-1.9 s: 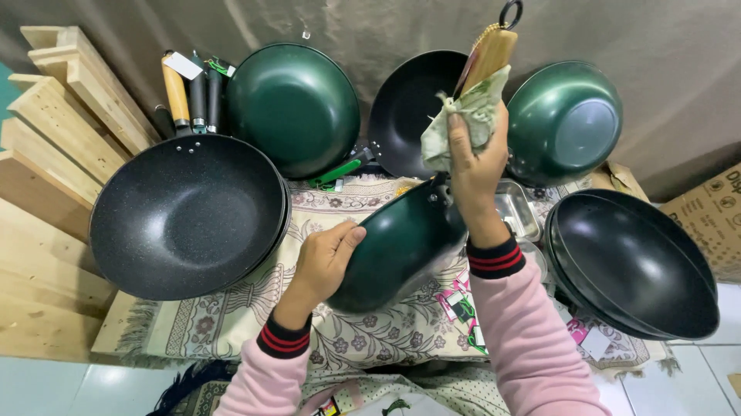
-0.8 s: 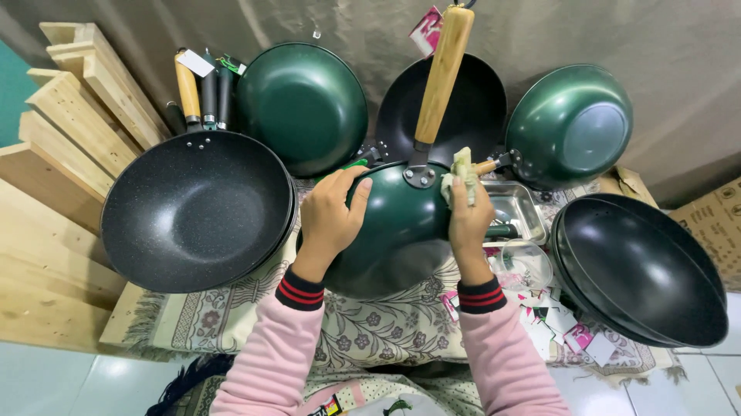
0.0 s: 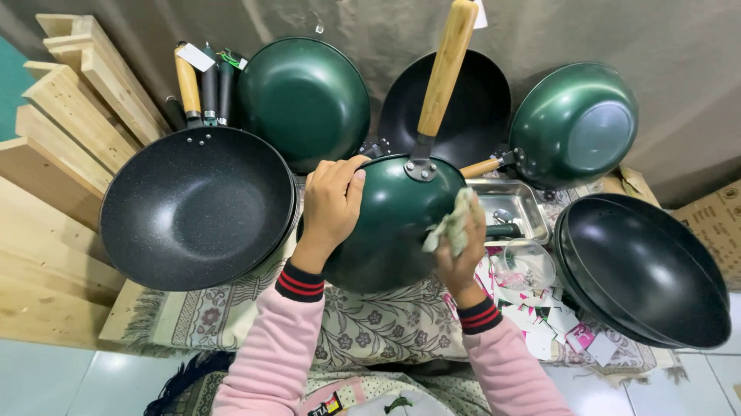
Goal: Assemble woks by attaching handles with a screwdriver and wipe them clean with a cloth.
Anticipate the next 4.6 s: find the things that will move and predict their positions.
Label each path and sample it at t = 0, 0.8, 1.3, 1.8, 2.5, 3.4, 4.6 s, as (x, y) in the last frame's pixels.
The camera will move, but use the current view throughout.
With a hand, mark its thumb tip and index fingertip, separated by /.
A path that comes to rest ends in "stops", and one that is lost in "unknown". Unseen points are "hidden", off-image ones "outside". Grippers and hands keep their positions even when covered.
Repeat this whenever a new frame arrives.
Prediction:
pale green wiping cloth: (454, 223) (400, 180) (432, 211) (422, 182) (394, 208) (434, 235) (443, 255)
left hand: (361, 172)/(368, 162) (373, 174)/(378, 158) (364, 172)/(367, 160) (373, 181)/(374, 166) (389, 206)/(368, 170) (451, 266)/(457, 237) (438, 276)/(457, 251)
right hand: (443, 231)/(459, 203) (391, 196)/(400, 166) (421, 221)/(433, 194) (410, 189)/(429, 162) (457, 188)/(476, 158) (445, 169)/(446, 193) (455, 166)/(453, 188)

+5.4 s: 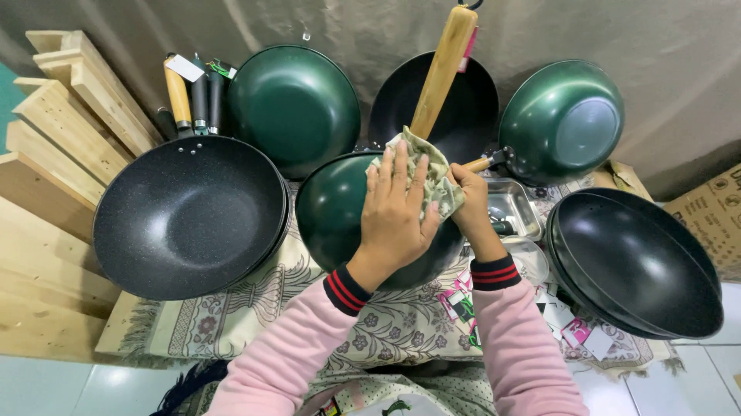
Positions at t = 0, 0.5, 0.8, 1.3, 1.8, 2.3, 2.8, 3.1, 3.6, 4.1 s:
green wok with wooden handle: (365, 220) (387, 240) (388, 242) (385, 231) stops
pale green wiping cloth: (424, 173) (423, 194) (417, 197) (440, 188) (421, 189) (462, 207) (392, 263) (453, 227) (446, 179) (439, 247)
left hand: (438, 202)/(426, 156) (429, 210)/(392, 146) (419, 210)/(400, 149) (401, 210)/(364, 139) (400, 210)/(377, 150) (398, 202)/(366, 151) (399, 199)/(366, 152) (397, 200)/(361, 160) (405, 205)/(372, 163) (403, 196)/(368, 162)
right hand: (445, 165)/(446, 190) (444, 164)/(440, 181) (395, 208)/(401, 167) (447, 183)/(454, 186) (403, 204)/(415, 175) (466, 207)/(466, 199) (371, 290)/(374, 263) (439, 241)/(461, 214) (442, 188)/(445, 170) (430, 261)/(448, 245)

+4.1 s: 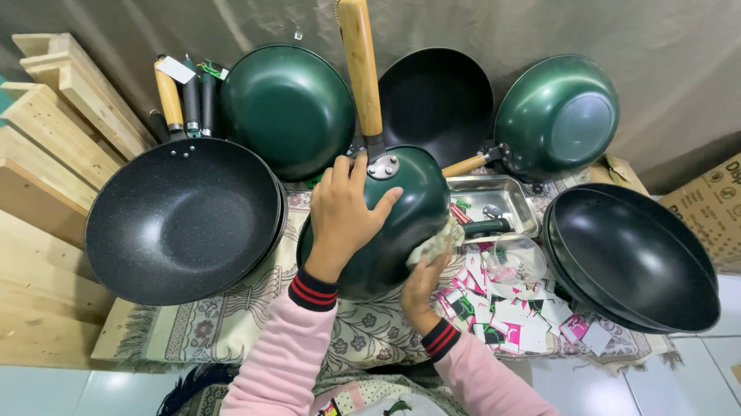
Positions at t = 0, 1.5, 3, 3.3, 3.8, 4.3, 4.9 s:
green wok with wooden handle: (377, 223) (380, 226) (370, 229) (386, 231) (404, 238) (400, 224) (402, 220)
pale green wiping cloth: (438, 243) (443, 229) (434, 238) (424, 259) stops
left hand: (400, 192)/(364, 158) (384, 193)/(354, 164) (366, 193)/(340, 159) (381, 215)/(348, 160) (411, 221)/(363, 165) (353, 186)/(339, 165) (334, 237)/(323, 217)
right hand: (428, 256)/(446, 241) (451, 211)/(438, 198) (426, 247)/(438, 229) (424, 229)/(430, 203) (401, 289)/(414, 202) (470, 250)/(468, 213) (455, 259)/(460, 255)

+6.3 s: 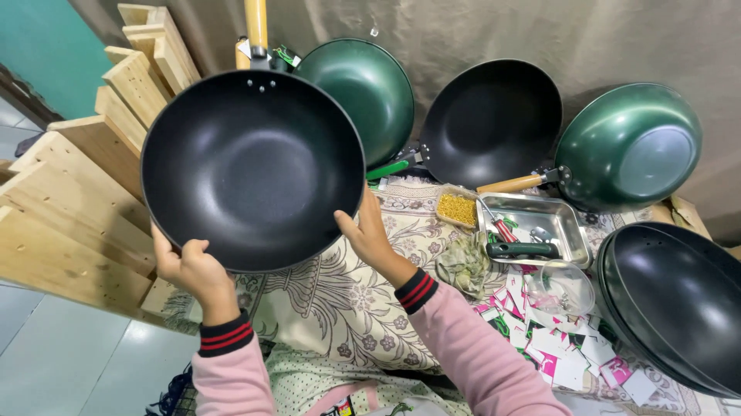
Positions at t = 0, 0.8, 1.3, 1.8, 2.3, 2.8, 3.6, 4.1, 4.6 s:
green wok with wooden handle: (252, 171) (236, 191) stops
handleless green wok with black interior: (683, 303) (683, 303) (683, 303) (683, 303) (697, 311) (692, 296) (495, 206) (428, 257) (415, 264)
left hand: (208, 237)/(146, 207) (170, 247)/(131, 219) (329, 256)/(323, 224) (474, 271)/(482, 254) (598, 297)/(584, 282) (614, 264)/(590, 266) (415, 222)/(414, 203) (362, 231)/(365, 222) (365, 220)/(351, 211)
right hand: (333, 211)/(355, 167) (306, 234)/(329, 192) (345, 289)/(333, 247) (473, 274)/(476, 260) (598, 302)/(611, 300) (610, 283)/(625, 284) (468, 270)/(474, 253) (501, 251)/(508, 228) (479, 270)/(487, 254)

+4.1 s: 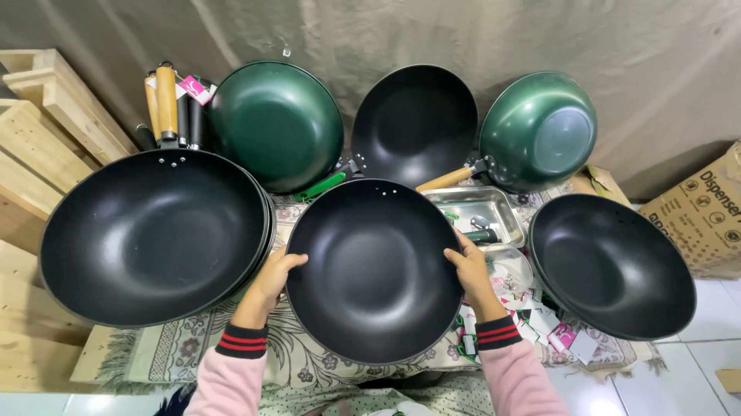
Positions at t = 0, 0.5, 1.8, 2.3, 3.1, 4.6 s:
handleless green wok with black interior: (374, 270) (365, 279) (355, 277) (352, 286) stops
dark plastic wok handle: (479, 236) (479, 236) (479, 236) (479, 236) (454, 233) (451, 219)
left hand: (307, 255)/(310, 245) (311, 242)/(296, 234) (347, 220)/(349, 200) (384, 220)/(380, 210) (436, 255)/(437, 234) (410, 253)/(406, 249)
right hand: (447, 249)/(450, 226) (431, 271)/(437, 254) (429, 283)/(436, 288) (435, 279)/(440, 284) (465, 238)/(451, 225) (413, 243)/(419, 223)

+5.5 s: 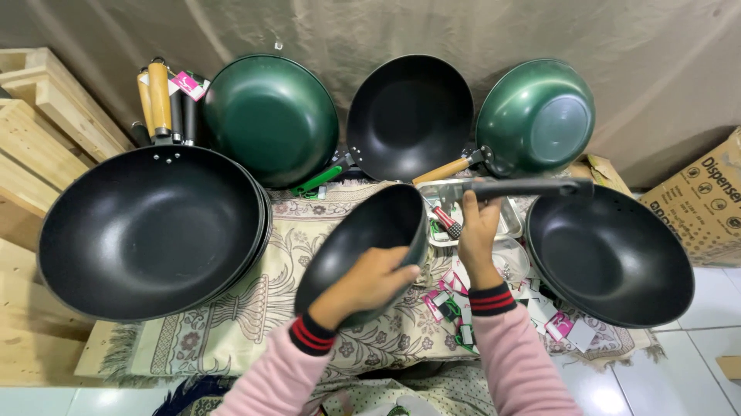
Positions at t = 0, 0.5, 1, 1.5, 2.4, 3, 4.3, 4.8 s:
dark plastic wok handle: (521, 187) (501, 143) (471, 130) (503, 138) (385, 154) (367, 159) (366, 163) (361, 163)
left hand: (415, 268)/(420, 261) (351, 227)/(349, 244) (350, 211)/(340, 236) (342, 204)/(334, 229) (342, 207)/(336, 231) (341, 206)/(336, 230) (358, 232)/(341, 230) (352, 230)/(336, 232)
right hand: (471, 191)/(483, 180) (444, 164)/(457, 147) (428, 161)/(444, 151) (424, 166)/(432, 155) (360, 210)/(364, 207) (350, 218)/(356, 211) (352, 221)/(361, 215) (368, 238)/(364, 196)

